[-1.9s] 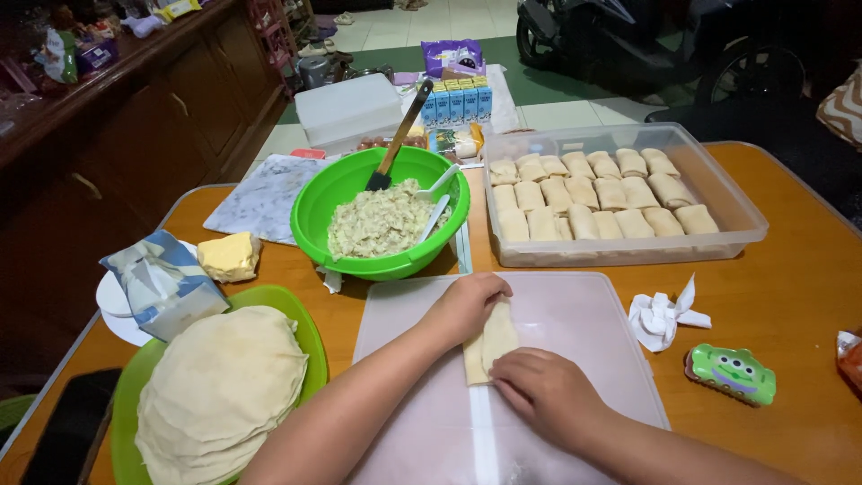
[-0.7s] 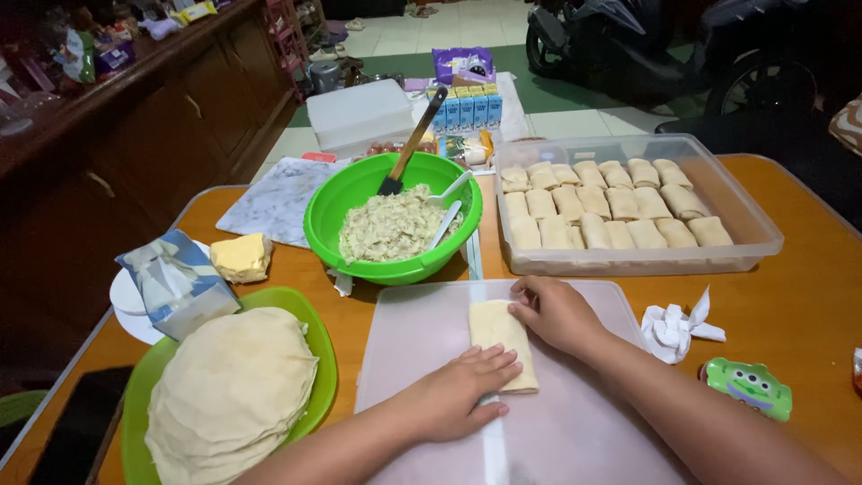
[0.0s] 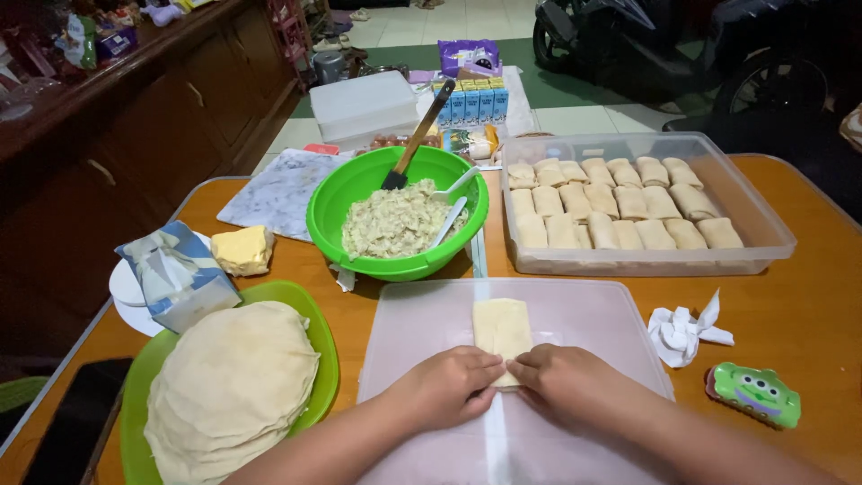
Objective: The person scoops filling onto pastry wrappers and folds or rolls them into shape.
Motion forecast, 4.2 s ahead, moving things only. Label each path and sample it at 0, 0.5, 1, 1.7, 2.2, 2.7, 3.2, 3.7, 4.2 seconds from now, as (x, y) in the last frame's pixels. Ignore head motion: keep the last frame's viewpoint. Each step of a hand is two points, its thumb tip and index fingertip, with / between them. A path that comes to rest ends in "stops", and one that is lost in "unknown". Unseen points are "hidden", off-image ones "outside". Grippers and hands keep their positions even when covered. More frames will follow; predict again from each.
filled pastry roll: (502, 341) (501, 335) (501, 334) (504, 333) (500, 328) (501, 326) (502, 317) (502, 311) (498, 319)
left hand: (491, 393)/(503, 371) (495, 376)/(503, 338) (488, 347)/(494, 339) (469, 327)/(472, 311) (486, 375)/(494, 340) (486, 340)/(492, 325) (478, 307)/(479, 309) (478, 295)/(476, 295) (474, 330)/(492, 308)
right hand: (524, 399)/(514, 369) (524, 361)/(515, 345) (518, 346)/(506, 336) (529, 325)/(521, 308) (524, 372)/(512, 341) (527, 344)/(507, 316) (525, 306)/(515, 298) (522, 295)/(524, 291) (509, 336)/(496, 304)

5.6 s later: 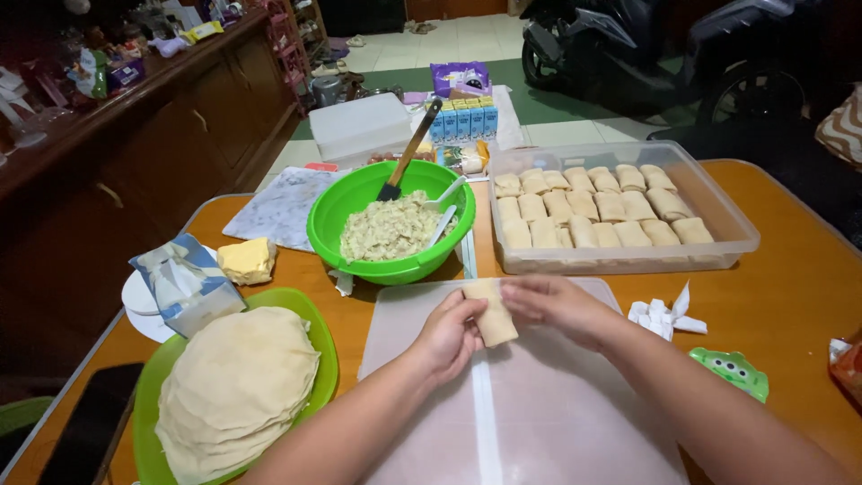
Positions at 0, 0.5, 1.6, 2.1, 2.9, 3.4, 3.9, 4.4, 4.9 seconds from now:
filled pastry roll: (490, 313) (497, 314) (614, 231) (610, 228) hidden hidden hidden hidden hidden
left hand: (478, 299)/(488, 292) (490, 303)/(494, 290) (447, 366)/(447, 335) stops
right hand: (513, 289)/(502, 281) (504, 311)/(500, 289) (601, 217)/(623, 215) (597, 217)/(619, 227) (594, 230)/(568, 201) (599, 242)/(586, 218) (589, 238)/(585, 222) (561, 225)/(561, 228) (560, 228)/(564, 217)

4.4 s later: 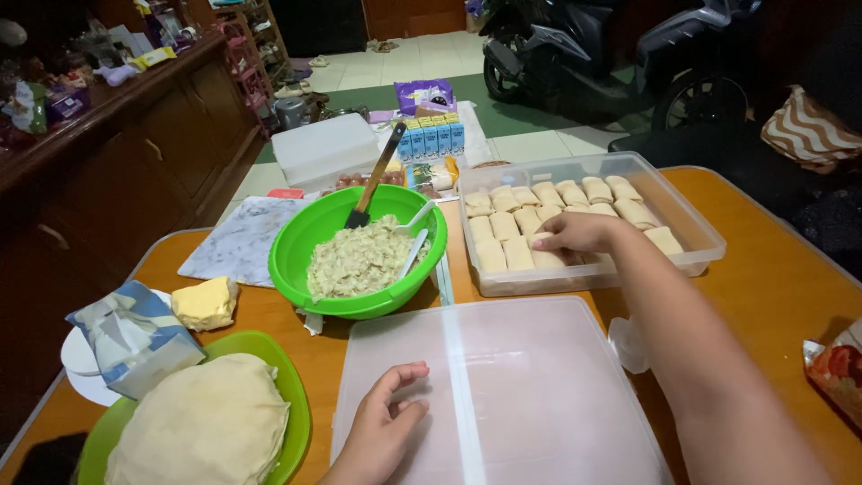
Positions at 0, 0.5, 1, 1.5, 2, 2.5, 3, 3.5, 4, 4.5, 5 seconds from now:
left hand: (424, 406)/(427, 377) (424, 407)/(427, 376) (425, 409)/(428, 376) (424, 410)/(427, 378) (421, 407)/(425, 375) (425, 392)/(433, 356) (373, 440)/(376, 426) outside/(229, 483) outside outside/(89, 474) outside
right hand: (532, 246)/(533, 249) (532, 249)/(535, 236) (568, 242)/(604, 258) (570, 240)/(584, 232) (567, 246)/(589, 254) (482, 383)/(452, 350) (438, 410)/(433, 391) outside/(279, 468) outside outside outside

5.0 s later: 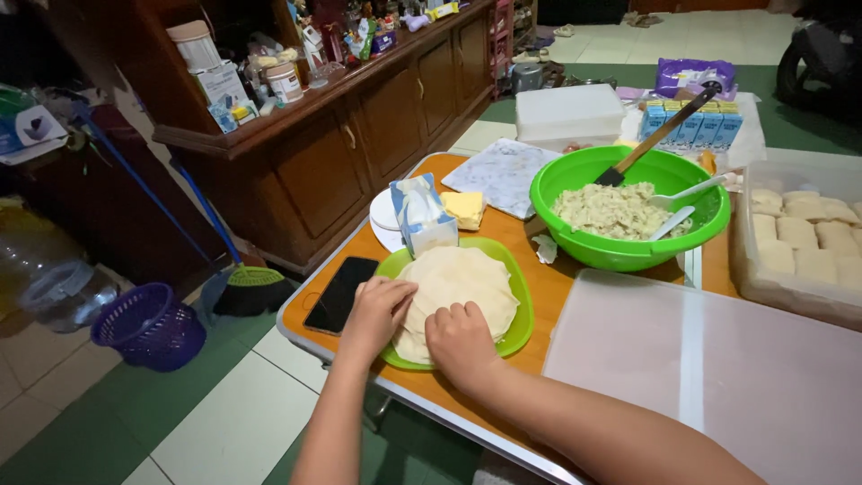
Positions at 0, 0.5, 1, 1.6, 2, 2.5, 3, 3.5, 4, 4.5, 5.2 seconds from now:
round pastry wrapper: (457, 290) (460, 291) (460, 287) (456, 285) (459, 279) (462, 273) (497, 272) (565, 239) (764, 351) (745, 421) (744, 421)
left hand: (411, 300)/(413, 288) (411, 296)/(416, 283) (417, 294)/(417, 289) (425, 284)/(433, 265) (435, 284)/(441, 267) (440, 265)/(436, 260) (504, 232)/(491, 226) (598, 194)/(578, 183) (820, 297)/(792, 276) (766, 355)/(736, 339) (749, 335)/(738, 325)
right hand: (437, 335)/(441, 331) (443, 308)/(447, 310) (447, 301)/(451, 302) (460, 292)/(460, 296) (442, 306)/(456, 299) (462, 284)/(466, 287) (530, 247)/(529, 255) (633, 211)/(632, 212) outside (807, 359)/(815, 361) (826, 358)/(837, 346)

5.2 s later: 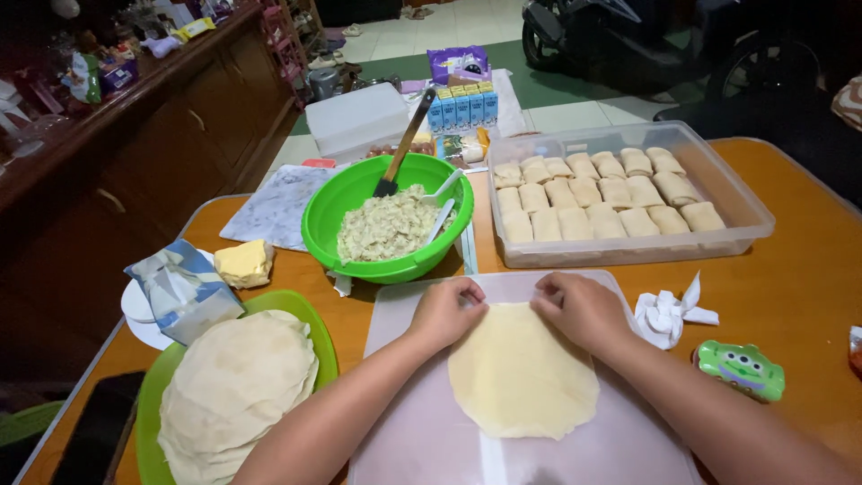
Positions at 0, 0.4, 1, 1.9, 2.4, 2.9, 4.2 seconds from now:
round pastry wrapper: (523, 369) (520, 371) (515, 366) (523, 377) (519, 378) (520, 377) (478, 361)
left hand: (485, 307)/(479, 301) (487, 449)/(495, 419) (502, 447)/(503, 424) (484, 441)/(492, 429) (456, 377)/(458, 364) (456, 379)/(458, 373) (434, 348)/(410, 306)
right hand: (535, 307)/(543, 292) (566, 430)/(553, 403) (539, 434)/(535, 424) (584, 361)/(602, 345) (567, 360)/(575, 355) (580, 352)/(578, 330) (432, 198)/(419, 199)

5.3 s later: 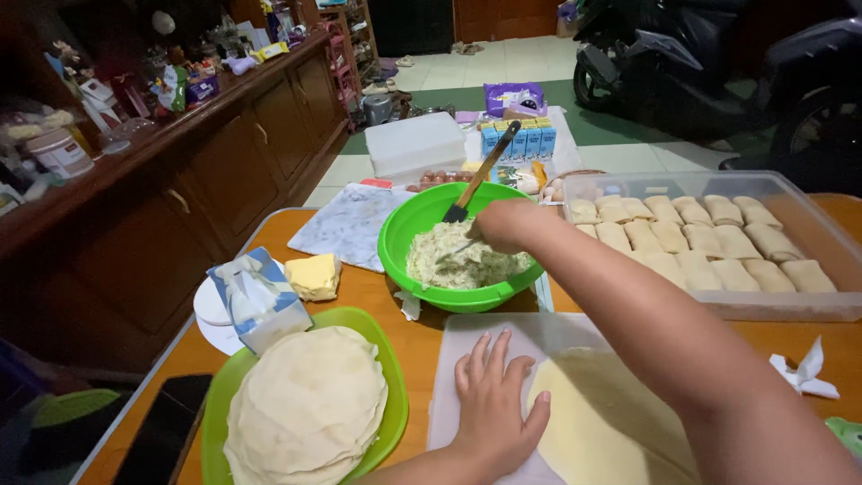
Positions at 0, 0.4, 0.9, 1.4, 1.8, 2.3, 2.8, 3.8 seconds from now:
pale blue plastic spoon: (461, 251) (476, 258) (494, 268) (476, 274) (486, 269) (488, 270) (478, 280) (487, 253)
right hand: (490, 243)/(480, 245) (499, 262)/(492, 265) (519, 272)/(497, 281) (501, 269)/(480, 269) (522, 268)/(499, 261) (504, 284)/(488, 285) (504, 277)/(481, 277) (518, 250)/(499, 248)

